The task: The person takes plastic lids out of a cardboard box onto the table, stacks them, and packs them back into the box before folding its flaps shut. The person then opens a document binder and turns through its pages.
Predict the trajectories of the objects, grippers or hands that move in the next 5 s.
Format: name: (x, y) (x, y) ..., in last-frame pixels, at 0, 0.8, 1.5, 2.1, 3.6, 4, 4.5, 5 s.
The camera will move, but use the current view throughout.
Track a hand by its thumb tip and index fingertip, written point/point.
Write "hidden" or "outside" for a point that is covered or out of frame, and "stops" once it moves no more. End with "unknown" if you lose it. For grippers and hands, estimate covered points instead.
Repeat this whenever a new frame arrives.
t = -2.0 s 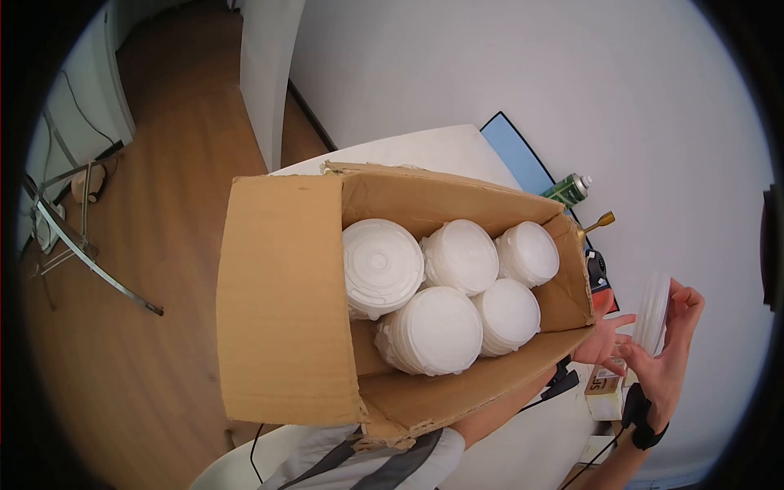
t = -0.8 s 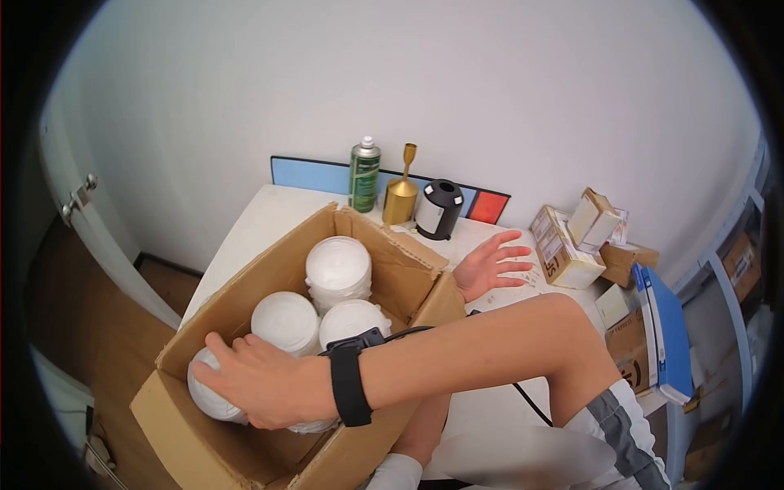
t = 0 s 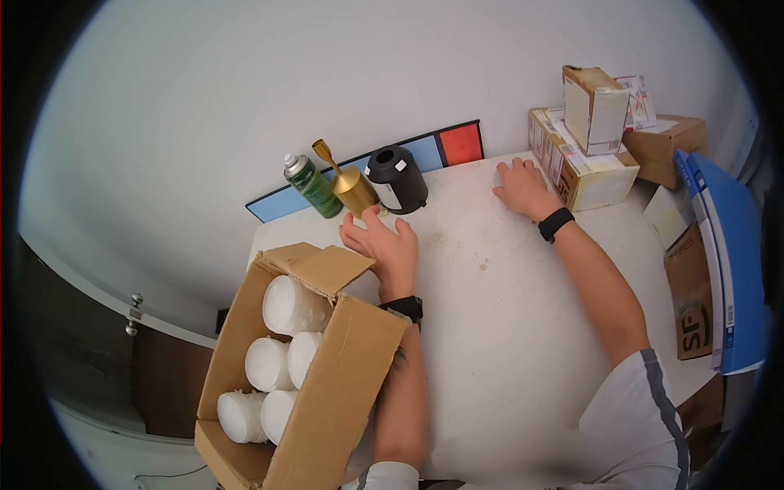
large brown cardboard box: (300, 374) (300, 374) (300, 374) (300, 374) (300, 374) (300, 374) (300, 374) (282, 395)
small stack of white plastic lids: hidden (530, 284) (497, 237) (431, 344) (229, 351) (264, 355) (260, 353) (245, 363)
round translucent plastic lid: (505, 186) hidden hidden hidden (456, 396) (451, 341) (443, 322) (426, 279)
left hand: (399, 223)/(378, 209) (512, 298)/(496, 257) (513, 282)/(428, 212) (457, 374)/(376, 304) (244, 381)/(200, 322) (276, 379)/(249, 349) (272, 372)/(250, 342) outside/(261, 453)
right hand: (499, 191)/(505, 173) (524, 180)/(523, 184) (475, 206)/(472, 207) (442, 305)/(412, 263) (425, 334)/(394, 300) (467, 355)/(453, 315) (467, 332)/(452, 306) (415, 279)/(401, 241)

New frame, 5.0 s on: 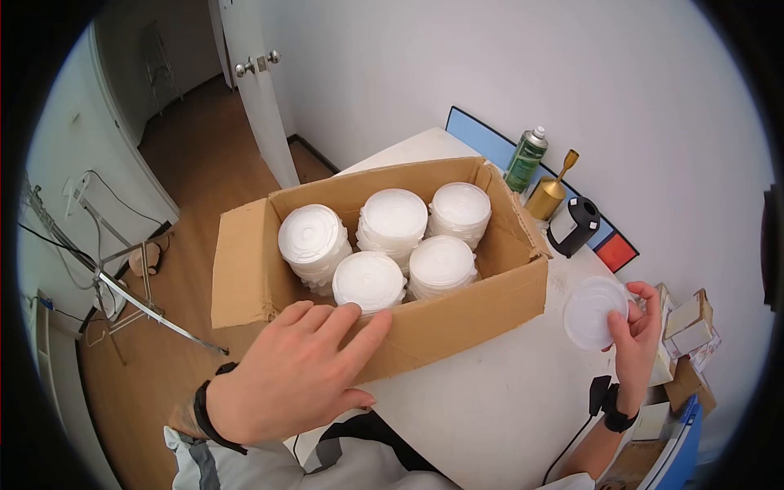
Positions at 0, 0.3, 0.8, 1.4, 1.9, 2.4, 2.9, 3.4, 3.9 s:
large brown cardboard box: (392, 269) (364, 252) (332, 244) (334, 246) (334, 246) (361, 265) (508, 315) (530, 346) (535, 349)
round translucent plastic lid: (597, 314) (479, 222) (436, 260) (441, 270) (449, 263) (581, 385) stops
left hand: (363, 382)/(388, 316) (343, 348)/(379, 310) (339, 339)/(370, 307) (347, 338)/(371, 308) (347, 336)/(366, 307) (213, 364)/(221, 353) (324, 313)/(355, 253) (428, 261)/(437, 241) (509, 250)/(510, 232)
right hand: (611, 310)/(621, 286) (495, 217)/(505, 195) (426, 273)/(423, 256) (431, 279)/(458, 259) (425, 285)/(464, 251) (504, 322)/(533, 284) (547, 429)/(584, 429) (609, 412)/(615, 397) (624, 398)/(617, 381)

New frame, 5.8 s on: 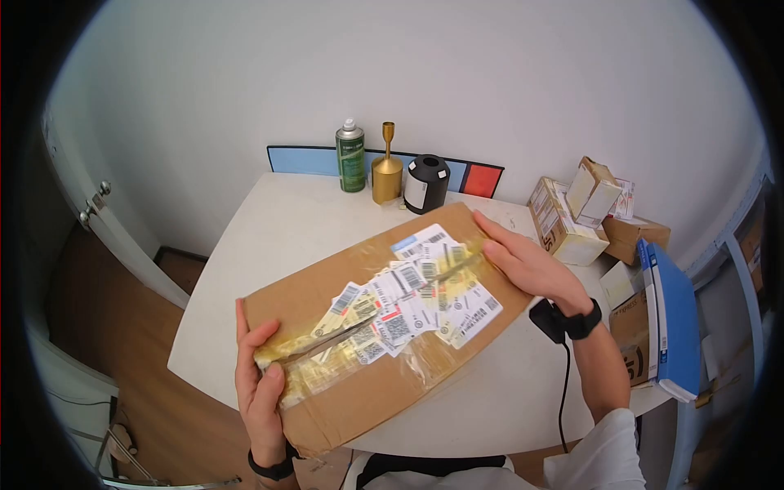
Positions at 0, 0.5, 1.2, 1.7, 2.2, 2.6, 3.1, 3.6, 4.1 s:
large brown cardboard box: (386, 325) (340, 309) (277, 283) stops
blue document binder with pages: (671, 318) (671, 318) (669, 328) (645, 322) (495, 319) (477, 301) (428, 308) (448, 310) (465, 314)

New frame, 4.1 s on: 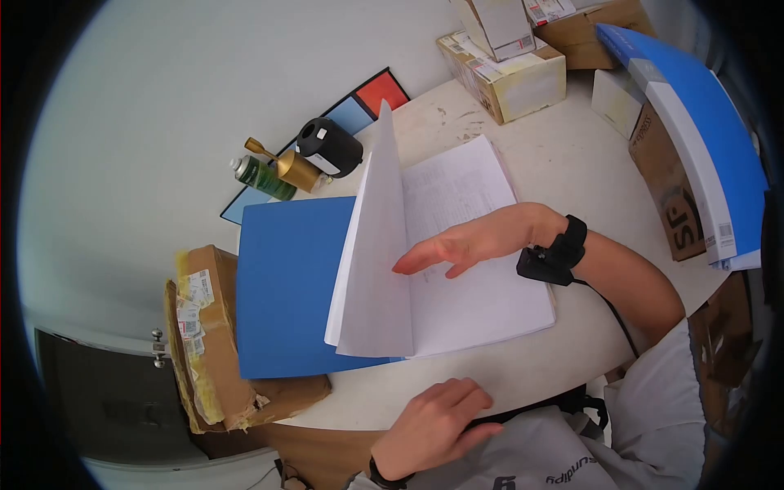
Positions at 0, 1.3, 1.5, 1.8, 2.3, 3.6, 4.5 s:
blue document binder with pages: (398, 267) (411, 275) (419, 276) stops
left hand: (492, 418)/(480, 388) (461, 374)/(436, 332) (488, 368)/(473, 318) (490, 367)/(482, 323) (446, 331)/(439, 338) (472, 340)/(459, 341) (502, 351)/(493, 319)
right hand: (432, 249)/(402, 265) (484, 178)/(494, 152) (484, 161)/(498, 154) (487, 143)/(492, 147) (495, 126)/(492, 131) (492, 121)/(501, 135) (492, 164)/(492, 149)

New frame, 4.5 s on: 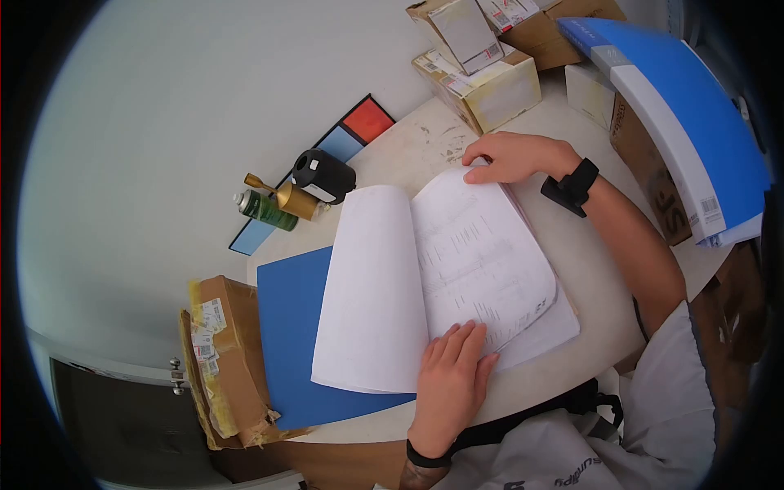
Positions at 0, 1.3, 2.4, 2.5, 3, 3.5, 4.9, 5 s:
left hand: (494, 356)/(481, 326) (476, 344)/(463, 348) (488, 372)/(466, 331) (484, 373)/(471, 339) (433, 350)/(429, 363) (341, 367)/(329, 359) (355, 335)/(382, 312) (338, 326)/(375, 303)
right hand: (471, 177)/(472, 162) (470, 147)/(484, 157) (479, 184)/(479, 161) (480, 183)/(480, 161) (471, 134)/(482, 142) (479, 191)/(476, 163) (456, 316)/(427, 252) (450, 325)/(418, 259)

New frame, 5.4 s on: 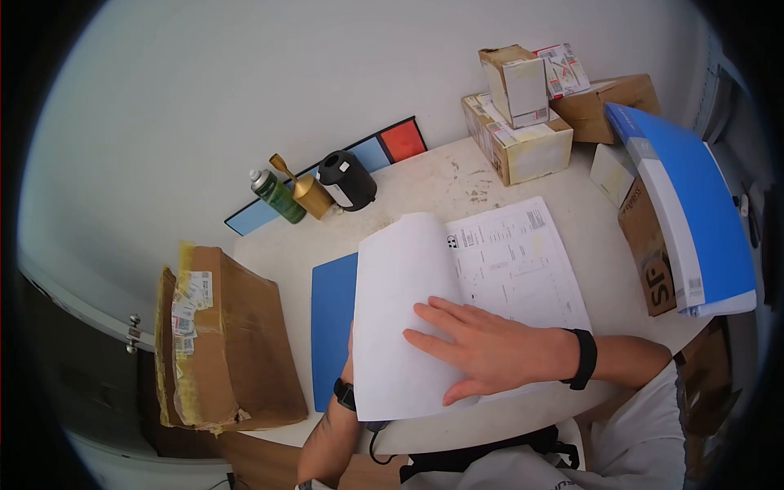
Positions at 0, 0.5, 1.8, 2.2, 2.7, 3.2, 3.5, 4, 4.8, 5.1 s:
blue document binder with pages: (450, 312) (454, 308) (455, 302) (457, 309) (442, 312) (439, 318) (442, 308) (441, 312) (432, 309) (448, 320)
left hand: (358, 301)/(400, 288) (383, 280)/(418, 267) (372, 345)/(354, 309) (368, 335)/(359, 295) (481, 409)/(467, 339) (468, 379)/(460, 357) (370, 361)/(368, 365) (481, 404)/(465, 361) (362, 397)/(346, 396) (499, 426)/(495, 403)
right hand: (447, 395)/(414, 329) (453, 360)/(441, 276) (442, 414)/(412, 357) (515, 257)/(519, 209) (512, 242)/(519, 216) (501, 207)/(512, 212) (512, 198)/(512, 206) (513, 208)/(508, 209) (508, 234)/(507, 216) (503, 259)/(509, 228)

